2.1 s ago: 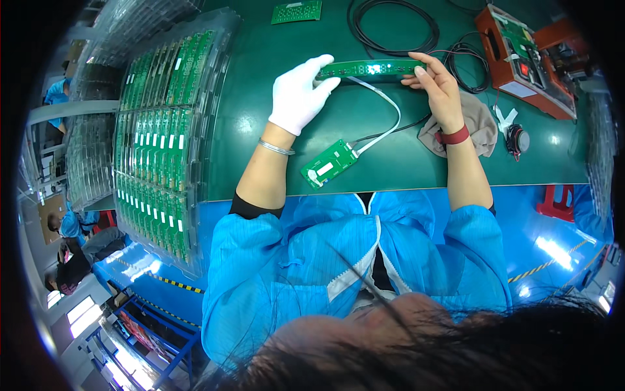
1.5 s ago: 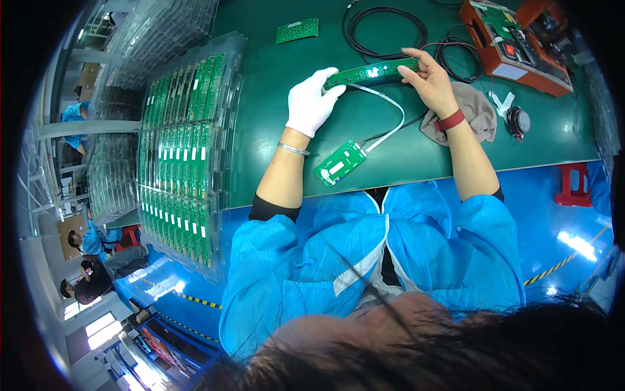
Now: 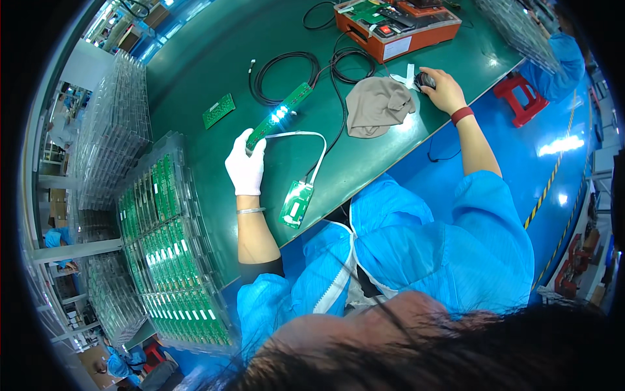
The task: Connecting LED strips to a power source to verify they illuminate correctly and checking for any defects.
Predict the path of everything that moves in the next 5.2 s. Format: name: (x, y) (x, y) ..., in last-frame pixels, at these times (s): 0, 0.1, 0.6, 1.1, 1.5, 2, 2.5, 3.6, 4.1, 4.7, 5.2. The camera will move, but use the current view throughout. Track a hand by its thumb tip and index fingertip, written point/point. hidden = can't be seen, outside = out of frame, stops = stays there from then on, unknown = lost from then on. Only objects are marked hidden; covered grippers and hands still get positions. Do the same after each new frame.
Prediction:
long green LED circuit board: (279, 114) (281, 113) (278, 115) (277, 114) (270, 118) (271, 117) (280, 113) (290, 129) (279, 104) (290, 99) (266, 118)
white ribbon cable: (323, 140) (323, 140) (323, 140) (323, 140) (323, 140) (323, 140) (323, 140) (323, 140) (329, 169) (335, 166) (335, 163)
thin red and black power lead: (327, 66) (327, 66) (327, 66) (327, 66) (327, 66) (327, 66) (327, 66) (328, 79) (337, 103) stops
left hand: (262, 145)/(249, 133) (263, 146)/(250, 133) (259, 145)/(248, 133) (260, 144)/(248, 132) (256, 149)/(243, 138) (257, 147)/(245, 136) (265, 144)/(253, 134) (284, 151)/(276, 128) (287, 133)/(265, 108) (289, 131)/(277, 110) (257, 149)/(259, 134)
right hand: (427, 89)/(423, 70) (428, 89)/(424, 69) (569, 268)/(538, 247) (571, 302)/(539, 267) (566, 296)/(527, 262) (373, 89)/(374, 75) (386, 50)/(385, 33) (312, 110)/(306, 115) (293, 143)/(292, 144) (307, 152)/(311, 150) (299, 140)/(295, 141)

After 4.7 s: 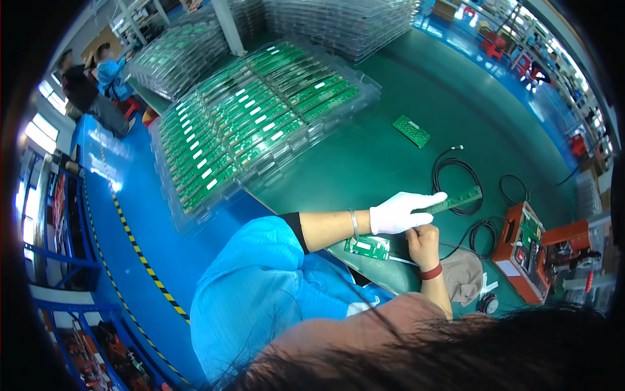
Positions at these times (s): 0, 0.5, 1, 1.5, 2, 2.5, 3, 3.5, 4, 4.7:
long green LED circuit board: (449, 202) (434, 192) (232, 78) (242, 82) hidden hidden hidden hidden hidden hidden
long green LED circuit board: hidden hidden hidden hidden hidden hidden (344, 82) (408, 193) (421, 174) (434, 179)
white ribbon cable: (402, 260) (405, 261) (405, 260) (399, 255) (418, 215) (418, 217) (409, 259) (413, 268) (423, 262) (423, 259)
left hand: (426, 214)/(438, 195) (406, 193)/(416, 187) (218, 87)/(219, 85) (225, 90)/(228, 90) (224, 83)/(225, 82) (231, 79)/(229, 81) (340, 87)/(349, 82) (403, 192)/(412, 191) (407, 185)/(415, 178) (421, 189)/(430, 171)
right hand: (406, 230)/(407, 233) (415, 221)/(412, 217) (420, 220)/(417, 215) (421, 222)/(418, 215) (422, 225)/(419, 218) (421, 225)/(418, 219) (422, 222)/(419, 214) (416, 221)/(414, 216) (416, 217)/(413, 213) (405, 219)/(405, 221)

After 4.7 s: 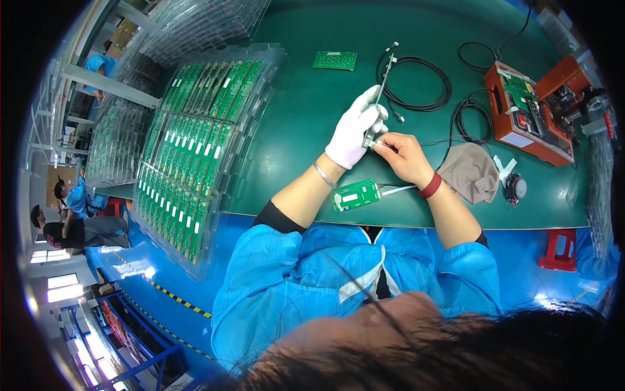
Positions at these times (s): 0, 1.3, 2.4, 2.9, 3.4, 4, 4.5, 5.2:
long green LED circuit board: (381, 93) (391, 119) (393, 127) (387, 115) (387, 109) (388, 115) (388, 117) (382, 114)
white ribbon cable: (398, 189) (403, 152) stops
thin red and black power lead: (437, 142) (465, 130) (453, 116) stops
right hand: (377, 149)/(378, 150) (421, 116)/(408, 114) (422, 116)/(415, 112) (427, 116)/(424, 110) (508, 133)/(518, 119) (430, 111)/(424, 101) (434, 114)/(423, 110) (428, 118)/(421, 101)

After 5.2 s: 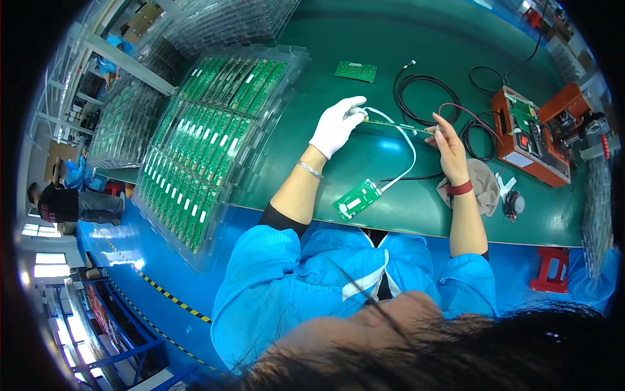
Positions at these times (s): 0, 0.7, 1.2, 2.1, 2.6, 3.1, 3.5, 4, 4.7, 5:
left hand: (360, 116)/(363, 104) (356, 116)/(359, 100) (353, 115)/(356, 102) (354, 111)/(358, 102) (356, 111)/(363, 111) (371, 125)/(364, 117) (370, 128)/(362, 121) (358, 119)/(368, 110) stops
right hand: (437, 133)/(432, 117) (433, 135)/(429, 117) (432, 135)/(427, 117) (434, 133)/(427, 117) (427, 140)/(426, 122) (423, 143)/(423, 126) (422, 143)/(423, 127) (426, 137)/(428, 120) stops

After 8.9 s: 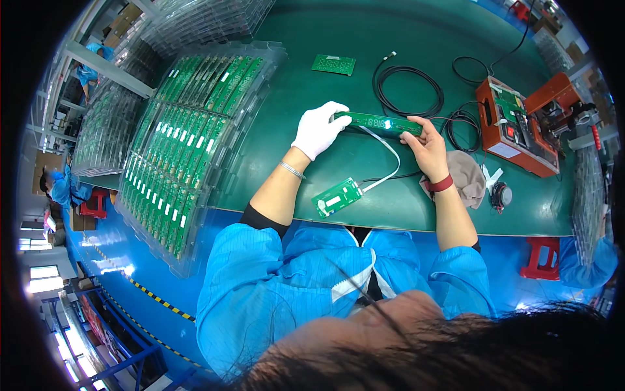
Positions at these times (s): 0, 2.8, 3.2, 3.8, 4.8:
left hand: (344, 122)/(343, 112) (345, 126)/(344, 108) (346, 126)/(345, 108) (358, 136)/(356, 119) (348, 126)/(347, 107)

